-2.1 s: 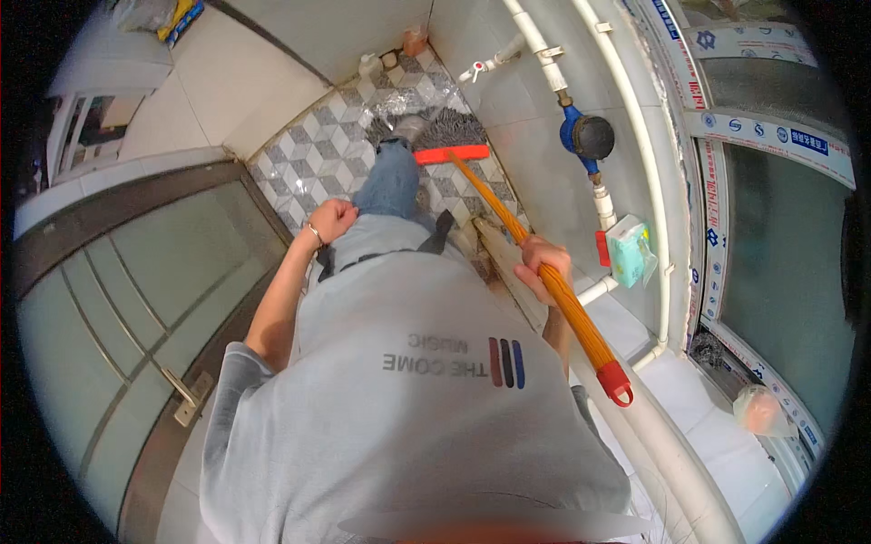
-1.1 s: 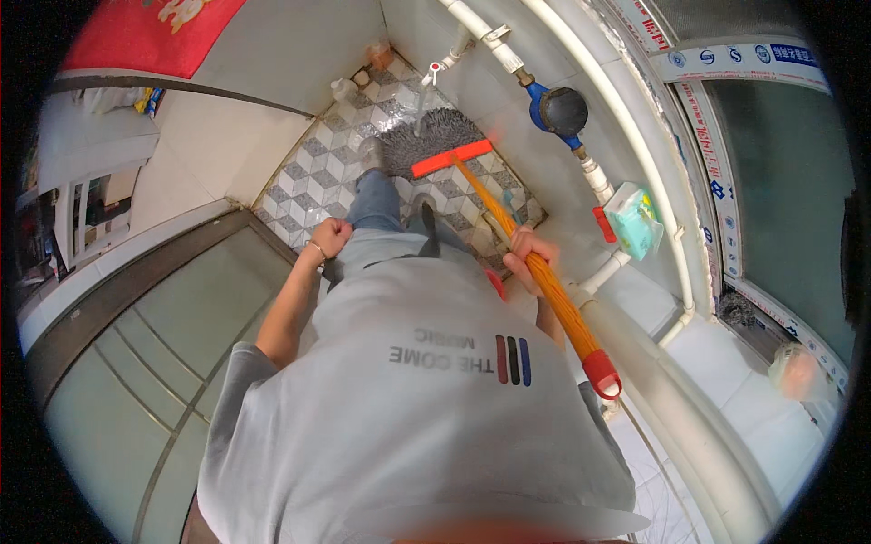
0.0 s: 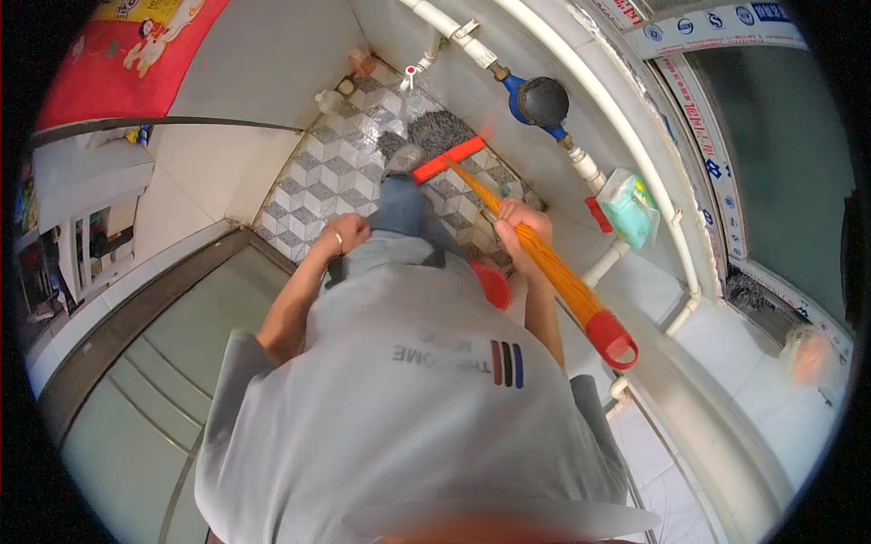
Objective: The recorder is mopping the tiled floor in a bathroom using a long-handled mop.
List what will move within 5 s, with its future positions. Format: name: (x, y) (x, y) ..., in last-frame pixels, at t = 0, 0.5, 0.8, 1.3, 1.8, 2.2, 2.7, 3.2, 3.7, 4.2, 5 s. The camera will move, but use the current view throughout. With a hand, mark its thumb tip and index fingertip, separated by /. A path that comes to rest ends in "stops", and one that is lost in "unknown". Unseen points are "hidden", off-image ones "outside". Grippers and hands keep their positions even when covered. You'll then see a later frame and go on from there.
orange-handled mop with gray strands: (494, 204) (504, 197) (498, 188) (494, 195) (499, 204) (500, 213) (503, 221) (464, 190) (327, 144) (434, 183) (502, 193)
left hand: (368, 228)/(361, 232) (382, 223)/(375, 226) (376, 216)/(367, 222) (340, 237)/(335, 245) (353, 239)/(348, 245) (380, 214)/(373, 218) (385, 205)/(378, 209) (345, 240)/(342, 245) (319, 277)/(319, 278) (331, 270)/(328, 272) (336, 265)/(334, 276)
right hand: (497, 226)/(512, 232) (513, 218)/(527, 229) (506, 191)/(522, 204) (506, 206)/(519, 220) (511, 210)/(517, 225) (509, 227)/(520, 241) (509, 239)/(519, 250) (455, 204)/(473, 202) (375, 28)/(366, 81) (534, 187)/(531, 198) (577, 204)/(576, 226)

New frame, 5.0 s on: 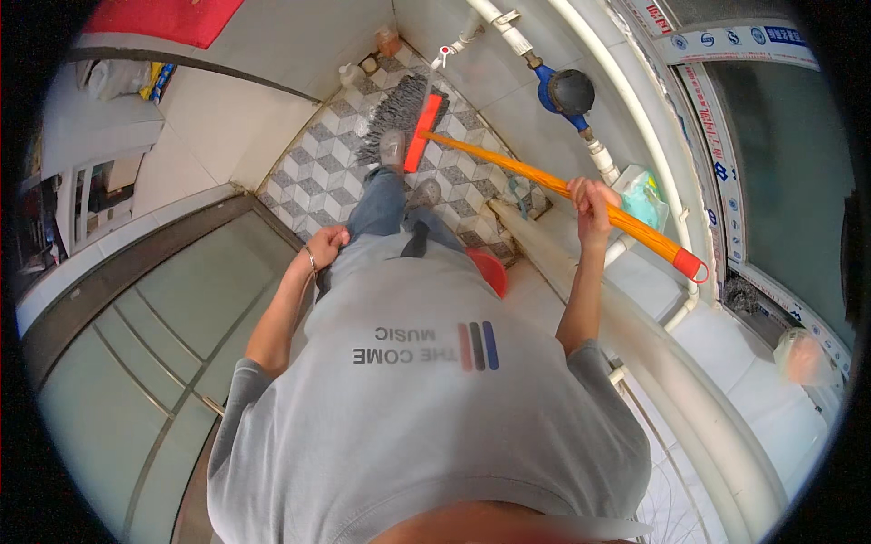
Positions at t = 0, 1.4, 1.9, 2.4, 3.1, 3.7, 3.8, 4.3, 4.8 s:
orange-handled mop with gray strands: (524, 170) (531, 185) (526, 200) (528, 211) (526, 214) (523, 208) (526, 206) (522, 192) (516, 183)
left hand: (345, 234)/(342, 245) (401, 180)/(390, 190) (396, 185)/(385, 195) (407, 178)/(395, 186) (408, 191)/(393, 198) (402, 178)/(387, 186) (402, 171)/(387, 181) (388, 165)/(377, 176) (379, 167)/(367, 180)
right hand: (594, 187)/(592, 209) (624, 239)/(611, 251) (609, 249)/(598, 264) (607, 251)/(597, 265) (608, 246)/(596, 259) (612, 242)/(599, 253) (613, 237)/(601, 249) (618, 214)/(605, 229) (611, 195)/(598, 212)

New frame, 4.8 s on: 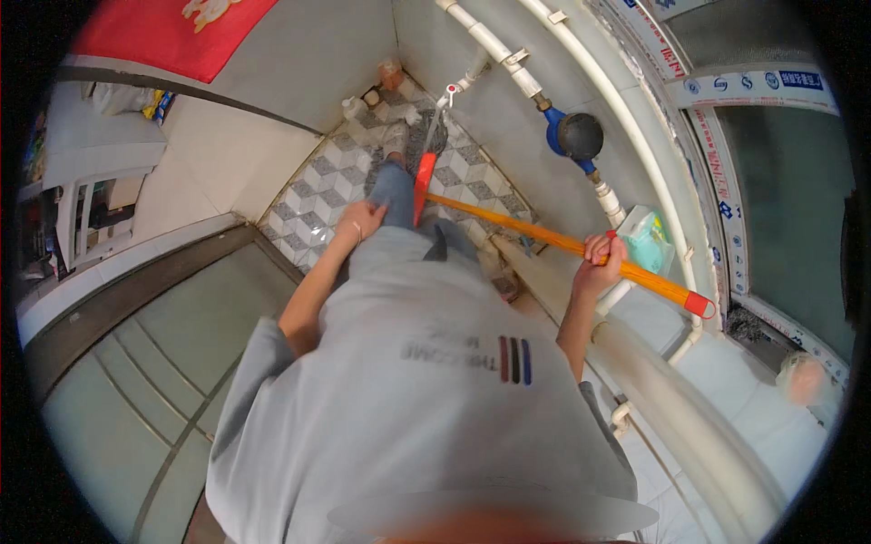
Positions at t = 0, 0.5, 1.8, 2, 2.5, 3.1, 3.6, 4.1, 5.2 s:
orange-handled mop with gray strands: (525, 228) (529, 231) (532, 237) (522, 245) (538, 228) (525, 238) (515, 225) (450, 207) (523, 223)
left hand: (387, 205)/(374, 218) (379, 228)/(368, 241) (416, 220)/(400, 229) (400, 218)/(383, 227) (403, 219)/(388, 231) (408, 207)/(392, 218) (386, 214)/(373, 227) (353, 256)/(345, 272) (373, 243)/(362, 255)
right hand: (619, 240)/(605, 257) (622, 251)/(605, 265) (613, 253)/(596, 268) (612, 268)/(595, 281) (615, 234)/(605, 261) (594, 245)/(588, 271) (580, 233)/(577, 255) (448, 188)/(468, 206) (581, 253)/(598, 266)

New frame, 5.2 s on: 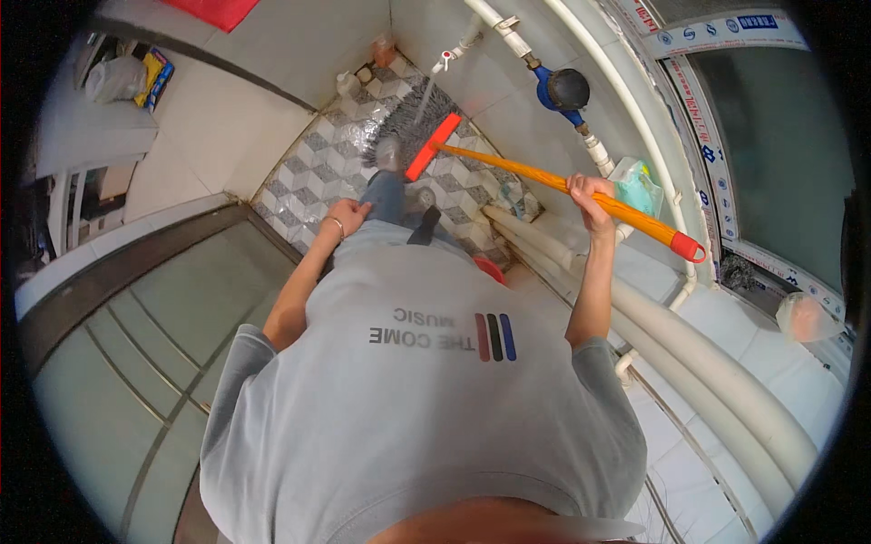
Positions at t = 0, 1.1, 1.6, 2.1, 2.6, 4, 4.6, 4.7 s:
orange-handled mop with gray strands: (517, 167) (552, 148) (554, 145) (554, 146) (513, 136) (502, 125) (485, 124) (490, 125)
left hand: (370, 204)/(359, 218) (400, 200)/(383, 210) (407, 196)/(391, 206) (427, 181)/(412, 190) (417, 176)/(404, 187) (312, 226)/(304, 238) (298, 186)/(287, 200) (308, 175)/(296, 183)
right hand: (575, 192)/(591, 205) (629, 172)/(616, 191) (634, 170)/(619, 188) (607, 159)/(597, 180) (598, 154)/(591, 177) (627, 132)/(617, 158) (615, 154)/(599, 177) (615, 147)/(598, 170)

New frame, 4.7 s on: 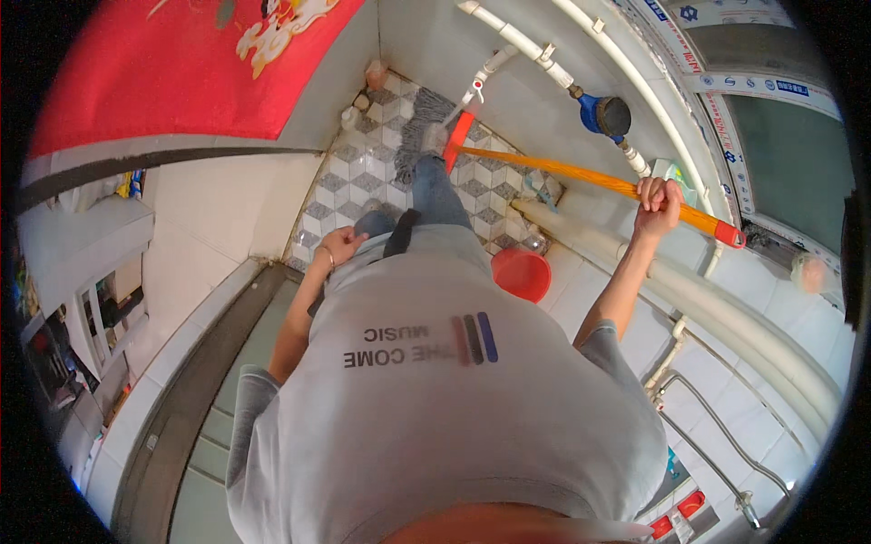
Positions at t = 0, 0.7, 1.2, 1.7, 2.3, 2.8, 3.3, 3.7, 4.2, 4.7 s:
orange-handled mop with gray strands: (561, 169) (550, 172) (544, 174) (560, 173) (565, 160) (551, 148) (533, 176) (530, 163) (541, 204) (544, 198)
left hand: (366, 236)/(353, 246) (435, 248)/(433, 243) (441, 234)/(443, 227) (435, 242)/(425, 243) (435, 235)/(423, 229) (439, 235)/(432, 226) (446, 248)/(434, 242) (434, 233)/(424, 225) (447, 248)/(436, 243) (450, 242)/(438, 236)
right hand: (671, 181)/(659, 200) (660, 182)/(648, 201) (651, 171)/(637, 191) (653, 177)/(639, 196) (659, 161)/(645, 180) (656, 145)/(642, 165) (622, 203)/(617, 216) (620, 161)/(618, 182) (644, 231)/(630, 243) (649, 220)/(632, 233)

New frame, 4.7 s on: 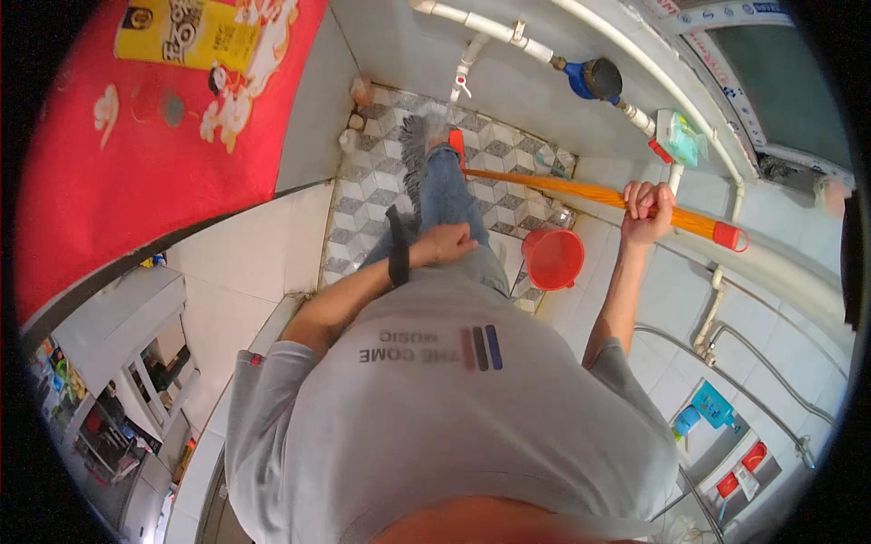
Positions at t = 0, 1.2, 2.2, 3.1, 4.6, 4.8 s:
orange-handled mop with gray strands: (555, 185) (551, 175) (546, 165) (542, 171) (548, 144) (556, 146)
left hand: (474, 244)/(462, 240) (467, 241)/(453, 237) (469, 232)/(456, 228) (459, 241)/(443, 241) (456, 226)/(442, 225) (471, 254)/(457, 245)
right hand: (666, 186)/(652, 204) (668, 151)/(656, 172) (647, 133)/(636, 154) (634, 158)/(627, 180) (617, 115)/(615, 138) (632, 121)/(626, 143)

